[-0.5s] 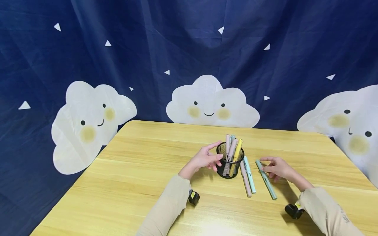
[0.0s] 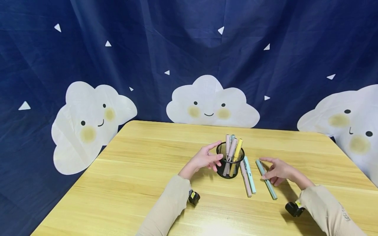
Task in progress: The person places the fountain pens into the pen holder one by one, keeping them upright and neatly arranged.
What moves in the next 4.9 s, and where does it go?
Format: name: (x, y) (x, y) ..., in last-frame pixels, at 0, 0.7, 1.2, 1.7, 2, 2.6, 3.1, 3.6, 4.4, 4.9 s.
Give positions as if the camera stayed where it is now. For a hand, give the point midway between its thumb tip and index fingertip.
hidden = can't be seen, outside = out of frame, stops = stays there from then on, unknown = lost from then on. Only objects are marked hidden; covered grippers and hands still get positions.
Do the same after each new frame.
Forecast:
gray-green fountain pen: (266, 180) (266, 180) (266, 180) (266, 180) (266, 178) (265, 172) (265, 167) (264, 161) (261, 152) (260, 148)
right hand: (261, 169) (260, 170) (259, 169) (259, 169) (260, 167) (262, 161) (262, 155) (264, 150) (262, 140) (263, 135)

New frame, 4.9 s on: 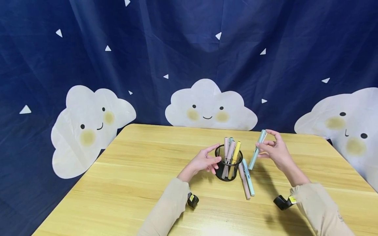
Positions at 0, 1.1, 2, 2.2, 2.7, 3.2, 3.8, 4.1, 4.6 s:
gray-green fountain pen: (258, 149) (253, 140) (247, 141) (246, 141) (243, 144) (240, 147) (238, 150) (237, 151) (236, 154)
right hand: (260, 137) (263, 131) (256, 131) (255, 132) (251, 133) (246, 136) (243, 138) (242, 139) (239, 140)

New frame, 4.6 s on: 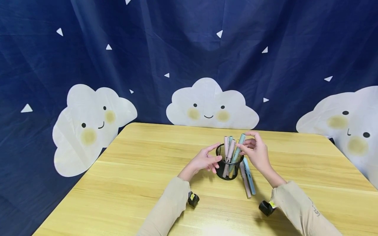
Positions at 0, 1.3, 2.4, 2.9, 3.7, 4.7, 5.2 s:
right hand: (240, 139) (239, 143) (246, 145) (253, 149) (254, 155) (250, 162) (248, 163)

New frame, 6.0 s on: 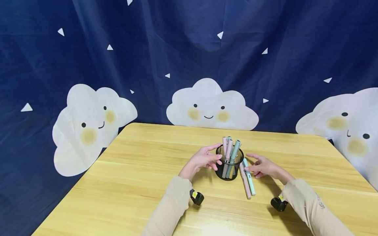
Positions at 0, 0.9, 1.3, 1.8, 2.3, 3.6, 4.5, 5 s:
light blue fountain pen: (249, 177) (249, 177) (251, 177) (252, 177) (252, 178) (252, 175) (249, 168) (250, 168)

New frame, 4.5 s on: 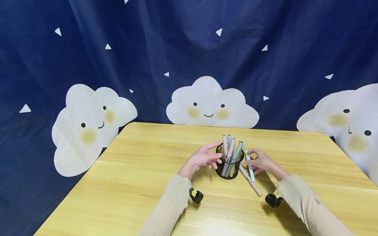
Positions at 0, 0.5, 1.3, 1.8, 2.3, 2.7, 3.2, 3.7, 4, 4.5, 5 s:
light blue fountain pen: (250, 167) (251, 167) (254, 156) (255, 152) (251, 144) (249, 141) (246, 142) (239, 147) (239, 150) (236, 155) (234, 157)
right hand: (244, 159) (248, 158) (255, 147) (257, 139) (256, 133) (256, 129) (251, 131) (244, 134) (243, 136) (242, 141) (240, 142)

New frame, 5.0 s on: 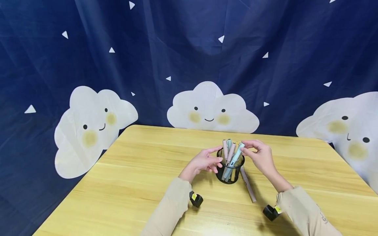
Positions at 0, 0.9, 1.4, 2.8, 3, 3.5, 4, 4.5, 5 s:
right hand: (241, 146) (242, 148) (249, 146) (246, 165) (246, 167) (242, 170) stops

